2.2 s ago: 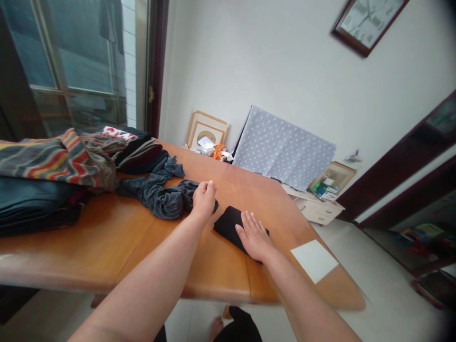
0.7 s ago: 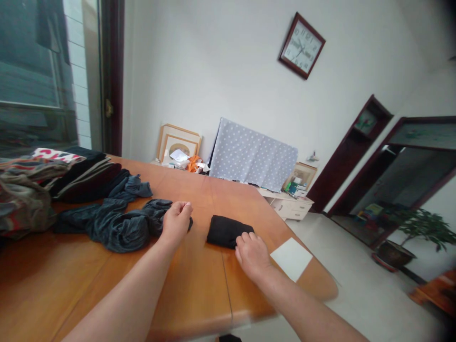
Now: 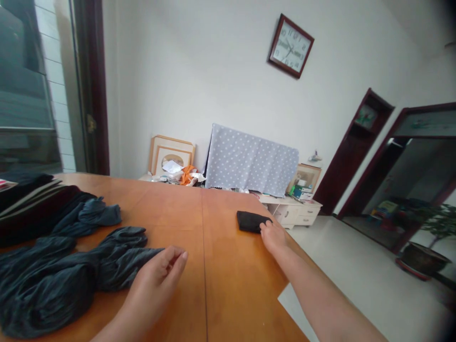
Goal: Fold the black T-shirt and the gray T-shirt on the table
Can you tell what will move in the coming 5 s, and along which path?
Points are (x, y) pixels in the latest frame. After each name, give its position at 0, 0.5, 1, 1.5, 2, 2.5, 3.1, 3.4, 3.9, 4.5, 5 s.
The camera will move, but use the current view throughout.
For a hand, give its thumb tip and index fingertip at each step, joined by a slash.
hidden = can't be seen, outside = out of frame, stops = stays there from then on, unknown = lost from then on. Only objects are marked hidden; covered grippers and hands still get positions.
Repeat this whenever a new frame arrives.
gray heathered T-shirt: (57, 278) (57, 278) (57, 278) (57, 278) (57, 278) (57, 278) (57, 278) (57, 278) (57, 278) (53, 327) outside
left hand: (189, 258)/(183, 269) (192, 263)/(189, 271) (191, 265)/(187, 270) (190, 266)/(187, 269) (191, 266)/(188, 269) (191, 266)/(188, 270) (190, 262)/(187, 271) (187, 264)/(185, 273) (173, 271)/(172, 261) unknown
right hand: (265, 230)/(263, 229) (271, 224)/(269, 219) (277, 226)/(274, 223) (274, 225)/(273, 224) (254, 228)/(255, 220) (256, 229)/(257, 220) (225, 292)/(228, 270) outside/(210, 300) (201, 341)/(211, 301) outside/(205, 311) outside

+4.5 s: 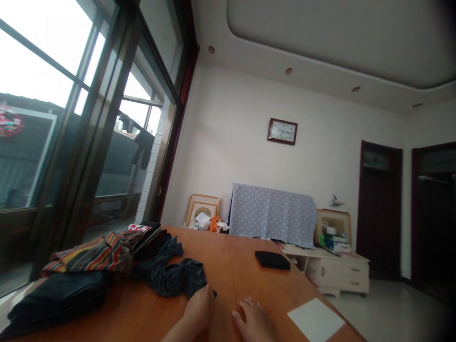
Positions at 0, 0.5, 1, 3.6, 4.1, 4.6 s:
gray heathered T-shirt: (181, 288) (192, 300) (219, 334) (229, 306) outside outside
right hand: (237, 314)/(239, 306) outside/(240, 308) (266, 341)/(264, 332) unknown

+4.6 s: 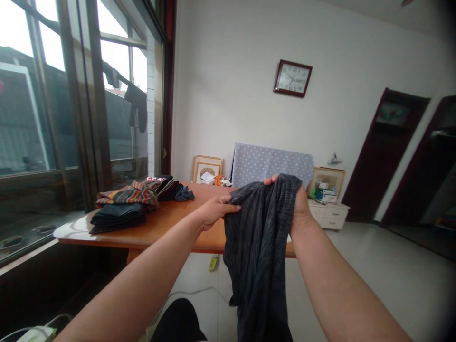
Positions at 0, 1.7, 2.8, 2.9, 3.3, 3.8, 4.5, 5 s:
gray heathered T-shirt: (260, 247) (234, 253) (232, 262) (234, 262) (229, 257) (221, 247) (219, 245) (228, 247)
right hand: (281, 179)/(273, 183) (242, 213)/(242, 214) (244, 216)/(245, 213) (244, 215)/(246, 212) (244, 230)/(238, 222) (232, 285)/(238, 276) (266, 229)/(262, 230) (285, 207)/(284, 213)

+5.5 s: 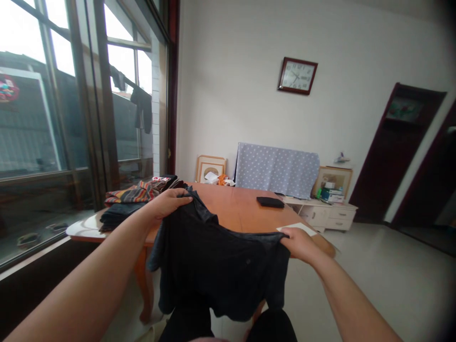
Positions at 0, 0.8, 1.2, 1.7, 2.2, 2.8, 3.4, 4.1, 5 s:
gray heathered T-shirt: (222, 266) (232, 239) (222, 206) (228, 199) (224, 217) (226, 216) (228, 222) (229, 221) (226, 208)
small blue garment: (189, 192) (189, 192) (189, 192) (189, 192) (189, 192) (193, 190) (193, 181) (153, 182) (164, 180)
left hand: (197, 199)/(194, 201) (195, 230)/(197, 234) (204, 152)/(202, 153) (231, 182)/(231, 187) (211, 200)/(209, 200) (197, 196)/(195, 193) (186, 178)/(186, 179) (165, 189)/(161, 187) (246, 214)/(246, 201)
right hand: (280, 241)/(279, 242) (283, 182)/(284, 189) (266, 153)/(267, 150) (254, 180)/(251, 179) (238, 215)/(239, 216) (239, 219)/(239, 221) (239, 220)/(240, 222) (238, 220)/(240, 221) (248, 207)/(247, 205)

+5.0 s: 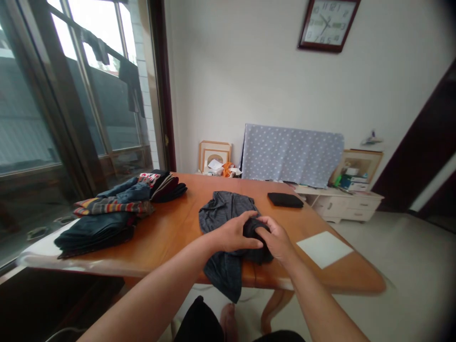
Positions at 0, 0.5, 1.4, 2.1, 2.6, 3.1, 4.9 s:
gray heathered T-shirt: (228, 226) (233, 230) (236, 221) (236, 211) (244, 207) (215, 231) (218, 226)
left hand: (257, 241)/(257, 215) (229, 213)/(229, 211) (206, 216)/(205, 217) (184, 202)/(186, 207) unknown
right hand: (260, 226)/(257, 219) (254, 240)/(256, 233) (313, 202)/(313, 204) (297, 217)/(299, 215) (375, 183)/(368, 173) (294, 173)/(295, 168) (308, 244)/(301, 233)

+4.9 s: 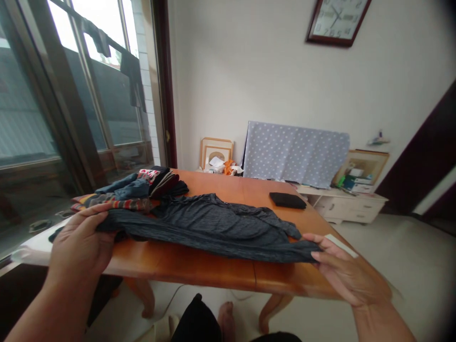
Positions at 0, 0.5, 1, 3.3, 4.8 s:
gray heathered T-shirt: (217, 228) (219, 206) (220, 188) (220, 236) (220, 219)

